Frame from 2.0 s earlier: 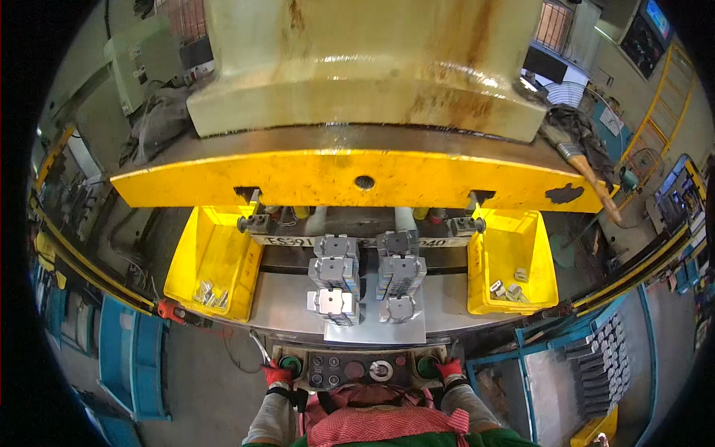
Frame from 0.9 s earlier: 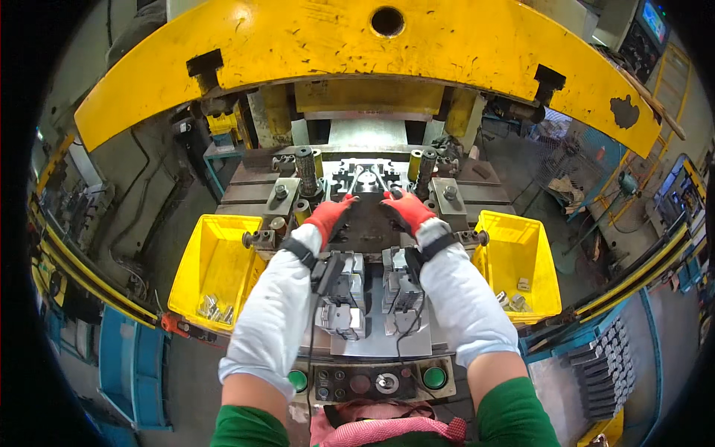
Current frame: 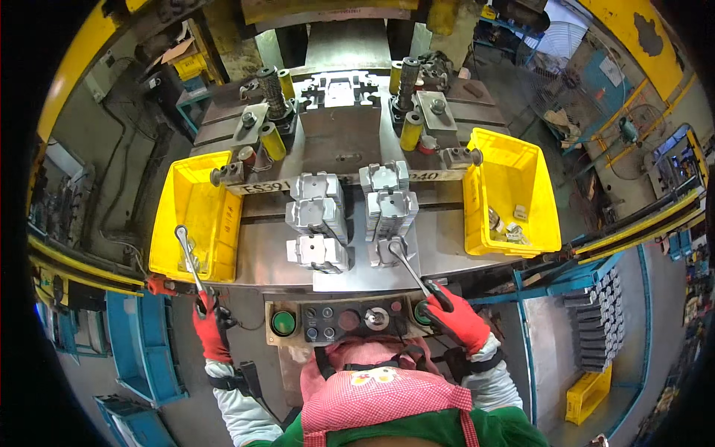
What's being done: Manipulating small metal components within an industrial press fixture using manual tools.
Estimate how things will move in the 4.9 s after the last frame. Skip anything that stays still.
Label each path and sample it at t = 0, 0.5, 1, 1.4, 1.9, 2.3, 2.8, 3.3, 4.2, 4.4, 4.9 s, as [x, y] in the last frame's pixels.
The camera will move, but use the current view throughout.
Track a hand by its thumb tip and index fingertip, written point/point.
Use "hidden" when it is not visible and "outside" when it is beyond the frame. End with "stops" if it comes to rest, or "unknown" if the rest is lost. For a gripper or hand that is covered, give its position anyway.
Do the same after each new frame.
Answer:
metal pick-up wand: [193, 268] [215, 278] [219, 298] [222, 311] [256, 313] [259, 304] [255, 306] [246, 320] [297, 92] [211, 183] [195, 262]
metal pick-up wand: [416, 276] [366, 95] [347, 102] [389, 83] [470, 300] [453, 293] [449, 293] [441, 290] [372, 81] [507, 166] [417, 276]
flat notched metal blank: [390, 251] [353, 78] [339, 93] [344, 90] [344, 90] [344, 90] hidden hidden hidden hidden hidden
small stamped metal bracket: hidden hidden hidden hidden hidden hidden hidden [309, 95] [310, 70] [218, 147] hidden
small stamped metal bracket: hidden hidden hidden hidden hidden hidden hidden [331, 93] [367, 61] [505, 128] hidden
left hand: [210, 295]/[214, 297] [235, 308]/[234, 304] [239, 328]/[238, 325] [249, 333]/[240, 328] [276, 322]/[271, 324] [288, 319]/[263, 319] [284, 321]/[263, 321] [259, 330]/[252, 335] [301, 120]/[296, 123] [221, 222]/[215, 218] [210, 291]/[212, 293]
right hand: [432, 311]/[434, 287] [366, 114]/[365, 118] [340, 116]/[351, 116] [395, 104]/[386, 106] [460, 312]/[469, 306] [433, 313]/[456, 304] [431, 311]/[449, 306] [439, 306]/[450, 303] [373, 111]/[380, 101] [497, 208]/[509, 184] [433, 311]/[435, 285]

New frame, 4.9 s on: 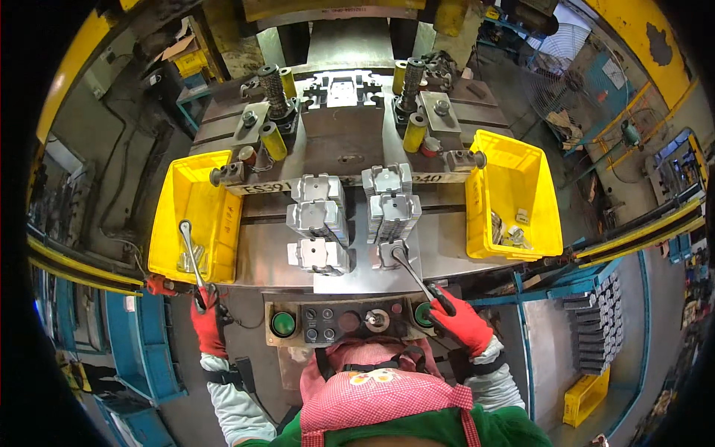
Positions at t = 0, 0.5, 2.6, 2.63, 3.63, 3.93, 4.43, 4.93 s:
metal pick-up wand: [194, 264] [219, 261] [252, 307] [250, 311] [291, 100] [183, 252] [192, 267] [213, 288]
metal pick-up wand: [418, 279] [373, 98] [447, 294] [445, 294] [410, 93] [520, 245] [431, 253] [357, 102]
flat notched metal blank: [391, 254] [358, 77] hidden hidden hidden hidden hidden hidden
flat notched metal blank: hidden [392, 254] [392, 254] [392, 254] [392, 254] [392, 254] [408, 219] [344, 89]
small stamped metal bracket: hidden hidden hidden hidden [295, 66] [180, 223] hidden hidden
small stamped metal bracket: hidden hidden hidden hidden [400, 61] [516, 217] hidden hidden
left hand: [209, 292]/[211, 294] [235, 297]/[231, 291] [281, 321]/[265, 320] [273, 324]/[262, 325] [291, 145]/[287, 144] [200, 282]/[201, 285] [210, 298]/[213, 294] [241, 318]/[229, 308]
right hand: [434, 315]/[436, 288] [371, 117]/[373, 119] [429, 311]/[447, 305] [432, 309]/[446, 306] [411, 139]/[419, 121] [505, 276]/[520, 256] [447, 293]/[447, 266] [360, 120]/[363, 120]

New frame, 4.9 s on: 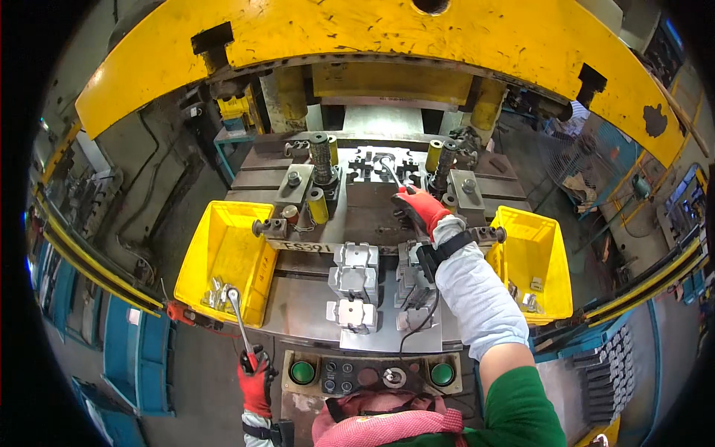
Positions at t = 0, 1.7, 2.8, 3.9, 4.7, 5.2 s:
metal pick-up wand: [242, 327] [268, 351] [365, 165] [241, 307] [255, 366] [271, 352]
metal pick-up wand: [395, 178] [463, 358] [404, 164] [419, 204] [559, 291] [464, 358]
flat notched metal blank: [416, 318] [416, 318] [416, 318] [401, 177] [382, 164] [382, 164]
left hand: [265, 360]/[255, 349] [296, 369]/[274, 363] [364, 188]/[360, 191] [251, 340]/[260, 339] [276, 379]/[273, 381] [302, 371]/[278, 367]
right hand: [397, 195]/[399, 195] [443, 373]/[463, 368] [403, 188]/[410, 178] [427, 235]/[423, 223] [539, 319]/[551, 309] [444, 373]/[463, 367]

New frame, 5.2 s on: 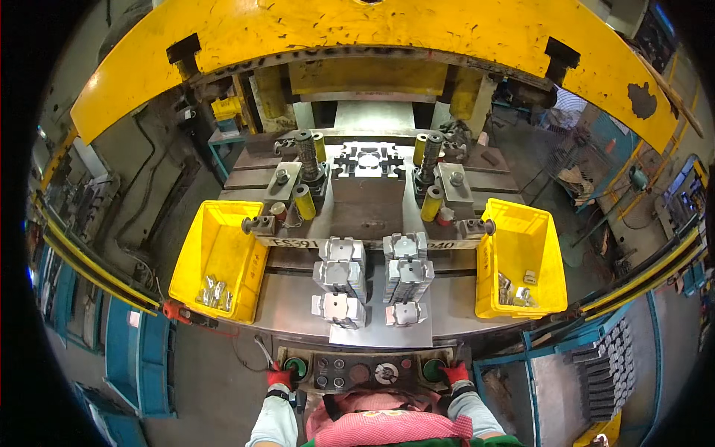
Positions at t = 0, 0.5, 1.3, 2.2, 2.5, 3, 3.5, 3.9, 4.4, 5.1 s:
metal pick-up wand: [265, 351] [263, 353] [221, 333] [211, 279] [223, 307] [233, 304] [236, 334] [260, 367] [266, 354] [268, 349]
metal pick-up wand: [458, 353] [457, 350] [546, 336] [525, 291] [427, 334] [398, 180] [393, 164] [524, 349] [458, 352] [458, 353]
flat notched metal blank: [404, 313] [404, 313] [404, 313] [404, 313] [404, 313] [387, 154] [366, 160] [366, 160] [366, 160] hidden
small stamped metal bracket: hidden hidden [361, 159] [208, 250] hidden hidden hidden hidden hidden hidden
small stamped metal bracket: hidden hidden [380, 159] [518, 263] hidden hidden hidden hidden hidden hidden
left hand: [296, 369]/[273, 365] [292, 370]/[269, 367] [249, 360]/[233, 355] [221, 315]/[218, 309] [229, 332]/[233, 335] [244, 339]/[248, 330] [255, 361]/[252, 354] [276, 376]/[276, 382] [292, 369]/[267, 366] [294, 365]/[274, 362]
right hand: [439, 368]/[458, 362] [437, 367]/[454, 363] [529, 340]/[535, 343] [517, 317]/[526, 302] [440, 368]/[444, 346] [404, 201]/[400, 198] [397, 186]/[394, 186] [503, 358]/[515, 358] [437, 370]/[461, 362] [438, 369]/[458, 364]

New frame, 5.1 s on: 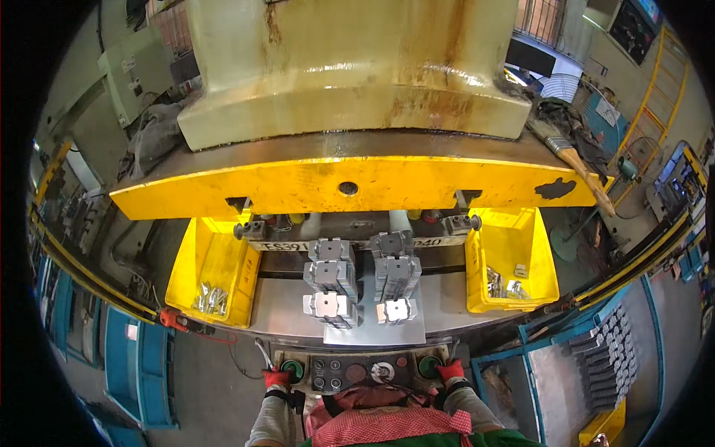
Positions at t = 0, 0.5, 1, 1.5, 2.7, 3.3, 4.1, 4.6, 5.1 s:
metal pick-up wand: [265, 354] [225, 371] [349, 162] [207, 283] [238, 339] [269, 354] [262, 355] [264, 357] [274, 202]
metal pick-up wand: [454, 350] [531, 340] [382, 163] [511, 291] [370, 171] [462, 354] [453, 350] [452, 350] [447, 217]
flat notched metal blank: [395, 308] [395, 308] [395, 308] [395, 308] [359, 164] [360, 163] hidden hidden hidden
small stamped metal bracket: hidden [344, 159] [344, 159] [210, 253] hidden hidden hidden hidden hidden
small stamped metal bracket: hidden [365, 158] [365, 158] [501, 263] hidden hidden hidden hidden hidden
left hand: [291, 368]/[271, 367] [250, 389]/[244, 383] [349, 178]/[351, 183] [221, 314]/[217, 316] [261, 371]/[253, 366] [287, 368]/[279, 371] [296, 374]/[266, 369] [283, 373]/[277, 376] [272, 231]/[275, 231]
right hand: [435, 367]/[454, 361] [517, 344]/[520, 346] [383, 182]/[389, 177] [501, 321]/[514, 304] [376, 189]/[375, 190] [452, 366]/[461, 359] [434, 367]/[455, 359] [444, 367]/[459, 359] [436, 235]/[442, 210]

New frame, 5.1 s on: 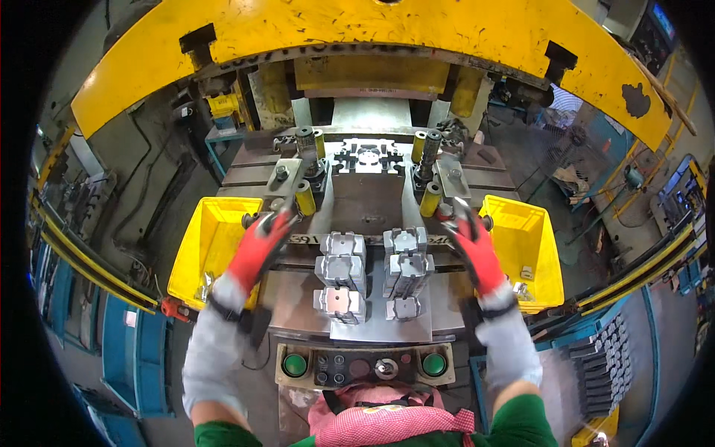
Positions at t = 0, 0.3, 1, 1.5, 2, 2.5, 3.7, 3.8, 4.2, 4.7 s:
metal pick-up wand: [290, 192] [365, 160] [277, 211] [340, 138] [350, 158] [359, 167] [214, 302] [214, 302] [225, 321] [245, 360]
metal pick-up wand: [466, 217] [396, 159] [521, 277] [525, 299] [506, 293] [507, 300] [444, 273] [436, 255] [383, 168] [551, 274]
flat notched metal blank: [404, 307] [404, 307] [404, 307] [404, 307] [404, 307] [404, 307] [422, 238] [414, 218] [369, 155] [370, 156]
small stamped metal bracket: [378, 156] [378, 156] [519, 245] [527, 270] [510, 265] [510, 273] hidden hidden hidden hidden
left hand: [288, 222]/[290, 222] [369, 174]/[363, 184] [272, 247]/[272, 247] [332, 168]/[338, 177] [343, 173]/[344, 187] [354, 174]/[354, 188] [231, 337]/[239, 330] [233, 338]/[240, 332] [247, 353]/[250, 346] [263, 374]/[264, 378]
right hand: [454, 234]/[461, 210] [396, 178]/[400, 172] [518, 303]/[522, 291] [515, 327]/[523, 315] [502, 321]/[509, 309] [501, 327]/[506, 316] [452, 313]/[451, 290] [446, 289]/[443, 268] [383, 185]/[383, 185] [527, 306]/[539, 298]

